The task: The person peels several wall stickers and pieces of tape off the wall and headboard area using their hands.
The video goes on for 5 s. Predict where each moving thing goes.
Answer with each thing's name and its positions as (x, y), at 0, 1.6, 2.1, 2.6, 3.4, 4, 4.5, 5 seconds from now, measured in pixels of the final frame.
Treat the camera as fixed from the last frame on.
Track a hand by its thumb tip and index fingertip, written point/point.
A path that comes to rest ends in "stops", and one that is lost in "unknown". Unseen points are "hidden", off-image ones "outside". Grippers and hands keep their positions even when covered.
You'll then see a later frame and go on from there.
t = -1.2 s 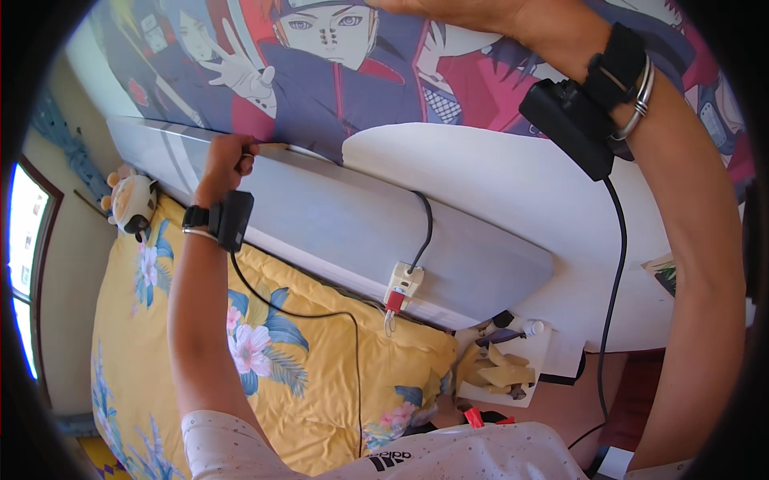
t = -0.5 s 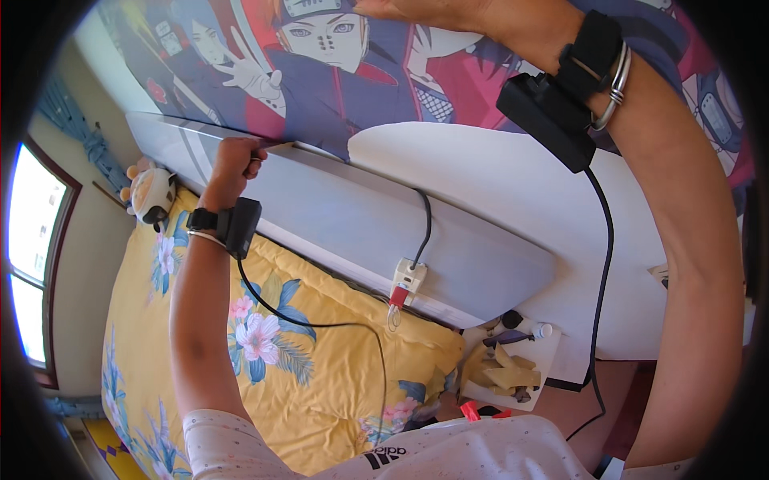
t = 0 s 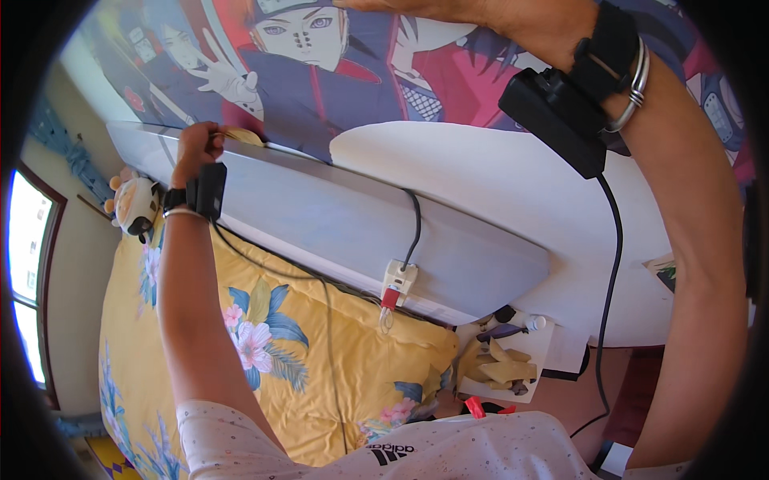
large anime wall sticker: (330, 66) (338, 68) (329, 61) (332, 61) (339, 58) (329, 48) stops
left hand: (215, 122)/(219, 126) (179, 134)/(186, 134) (228, 159)/(239, 161) (166, 139)/(175, 139) (174, 147)/(183, 149) (170, 175)/(173, 168) (244, 165)/(245, 181) (315, 151)/(313, 146)

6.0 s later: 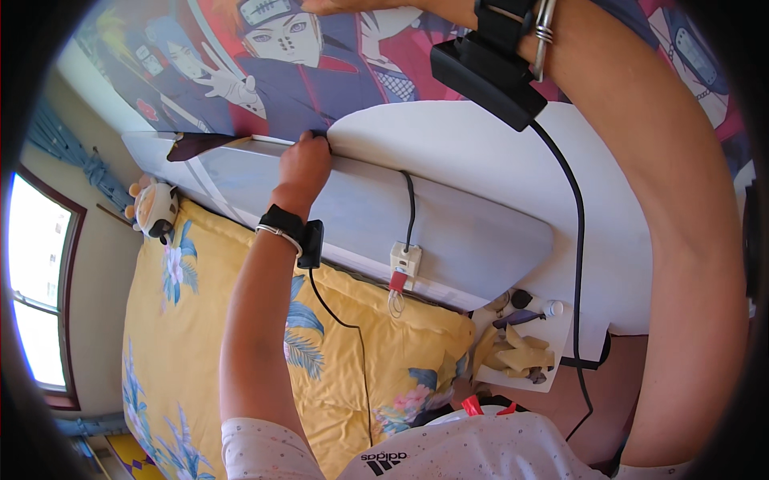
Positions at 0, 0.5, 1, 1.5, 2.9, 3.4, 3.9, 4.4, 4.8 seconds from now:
large anime wall sticker: (324, 60) (321, 57) (322, 59) (322, 57) (323, 66) (321, 57) (310, 70) (381, 2) (381, 2)
small narrow sticker scrap: hidden hidden hidden hidden hidden hidden (327, 149) (329, 155) (420, 273)
left hand: (323, 145)/(320, 148) (327, 145)/(320, 147) (326, 145)/(317, 147) (323, 146)/(319, 146) (310, 150)/(308, 153) (323, 145)/(320, 144) (323, 138)/(318, 142) (323, 143)/(320, 153) (416, 243)/(419, 237)
right hand: outside outside outside outside outside outside outside outside (527, 285)/(523, 275)

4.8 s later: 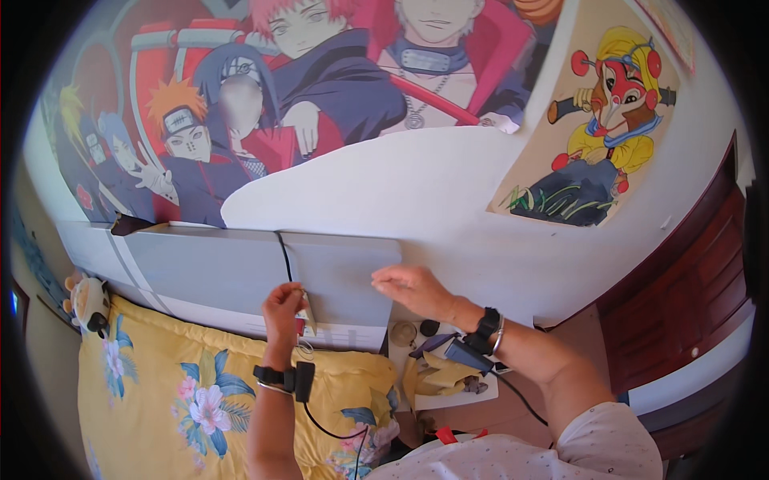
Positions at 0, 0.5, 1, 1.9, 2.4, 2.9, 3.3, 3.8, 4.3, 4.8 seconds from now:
large anime wall sticker: (246, 102) (246, 102) (246, 102) (249, 55) stops
small narrow sticker scrap: (308, 311) (411, 322) (484, 294) (501, 300) (502, 176) (519, 75) (484, 79) hidden hidden hidden
left hand: (297, 287)/(299, 283) (413, 325)/(414, 311) (468, 237)/(458, 235) (489, 112)/(479, 113) (483, 110)/(469, 109) (472, 104)/(461, 109) (479, 96)/(470, 97) (472, 98)/(466, 96) (489, 110)/(471, 114) (449, 95)/(478, 122)
right hand: (381, 285)/(378, 280) (420, 319)/(414, 319) (493, 292)/(490, 295) (509, 299)/(505, 313) (514, 174)/(507, 173) (532, 85)/(523, 105) (493, 81)/(479, 103) (495, 111)/(485, 120) (501, 74)/(498, 101) (504, 81)/(501, 101)

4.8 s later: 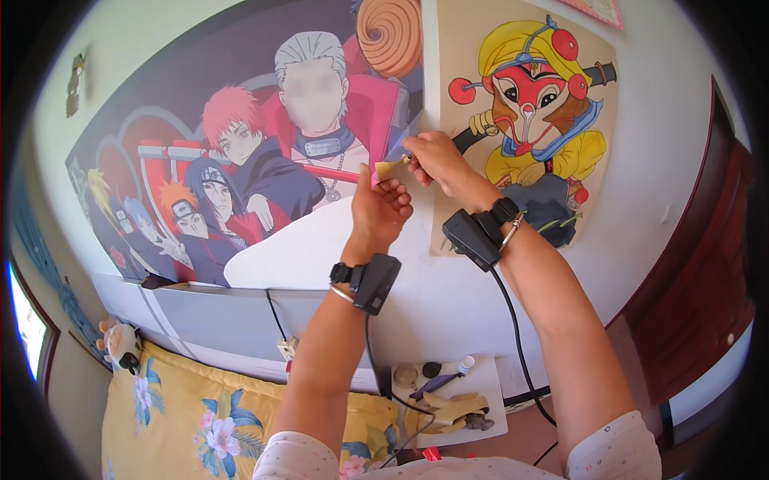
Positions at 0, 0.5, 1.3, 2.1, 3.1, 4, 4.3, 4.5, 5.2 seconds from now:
large anime wall sticker: (226, 156) (218, 169) (223, 161) (208, 166) (195, 172) (205, 153) (200, 156) (196, 164) (169, 186)
left hand: (363, 163)/(392, 180) (387, 161)/(393, 174) (371, 158)/(372, 178) (345, 160)/(345, 184) (322, 163)/(317, 191) (324, 177)/(319, 208) (324, 171)/(316, 202) (319, 177)/(308, 204) (270, 212)/(262, 244)
right hand: (404, 136)/(409, 154) (403, 125)/(414, 151) (391, 127)/(399, 146) (370, 121)/(378, 140) (343, 120)/(357, 141) (384, 14)/(400, 38) (389, 18)/(402, 35) (374, 15)/(380, 28) (238, 79)/(275, 90)

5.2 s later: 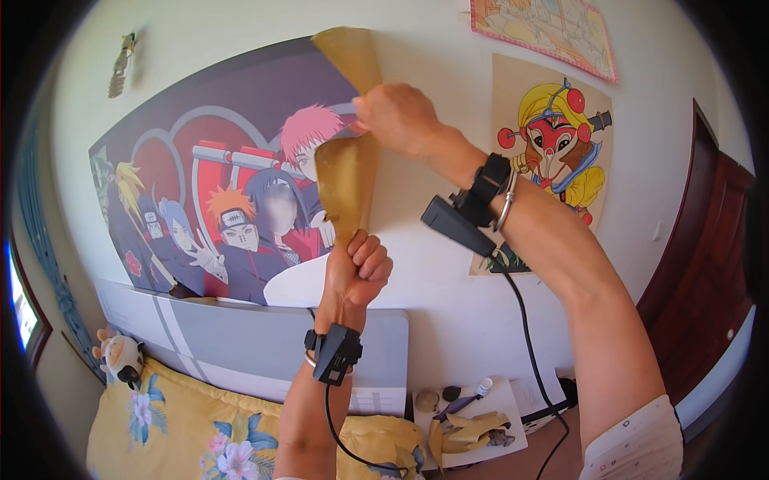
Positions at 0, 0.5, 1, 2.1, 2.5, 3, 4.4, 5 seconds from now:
large anime wall sticker: (258, 180) (244, 188) (247, 182) (269, 161) (267, 165) (260, 165) (196, 244) (199, 253)
left hand: (358, 219)/(350, 246) (228, 379)/(239, 389) (352, 169)/(333, 185) (322, 155)/(311, 184) (309, 161)/(300, 189) (294, 166)/(287, 193) (164, 376)/(171, 374) (171, 380)/(181, 387)
right hand: (359, 98)/(380, 115) (323, 109)/(348, 118) (334, 126)/(358, 137) (357, 201)/(338, 205) (343, 208)/(324, 214) (333, 215)/(315, 216) (244, 333)/(223, 335) (248, 335)/(226, 335)

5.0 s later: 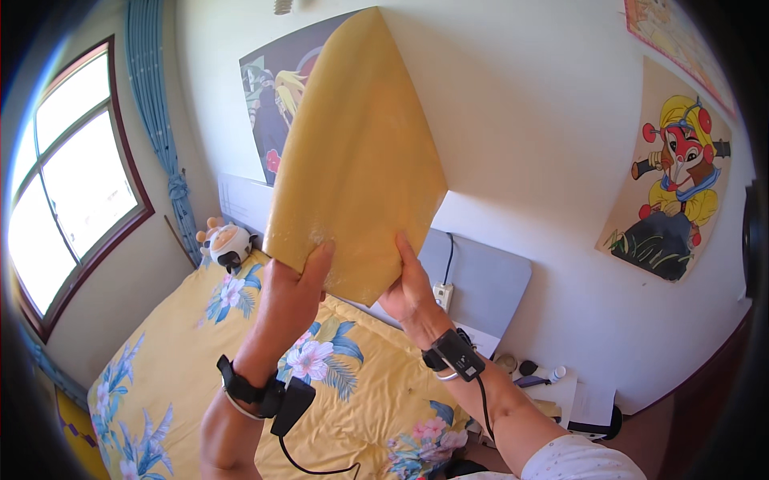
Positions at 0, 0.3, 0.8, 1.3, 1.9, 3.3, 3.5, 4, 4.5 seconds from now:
large anime wall sticker: (351, 162) (334, 171) (357, 161) (328, 188) (356, 175) (332, 240) hidden hidden hidden
small narrow sticker scrap: (408, 390) (408, 390) (408, 390) (408, 390) (408, 390) (408, 390) (408, 390) (495, 399) (525, 391)
small yellow-backed sticker scrap: hidden hidden hidden hidden hidden (530, 388) (513, 408) (488, 415) (515, 414)
left hand: (328, 240)/(329, 253) (286, 266)/(291, 267) (326, 257)/(330, 259) (280, 287)/(286, 284) (300, 272)/(316, 275) (406, 411)/(404, 412) (392, 403)/(388, 404) (475, 422)/(473, 422) (507, 416)/(508, 415)
right hand: (404, 230)/(380, 226) (367, 250)/(349, 250) (405, 237)/(379, 232) (366, 259)/(344, 264) (421, 261)/(369, 270) (530, 382)/(535, 384) (517, 409)/(521, 408) (489, 417)/(488, 420) (515, 414)/(513, 413)

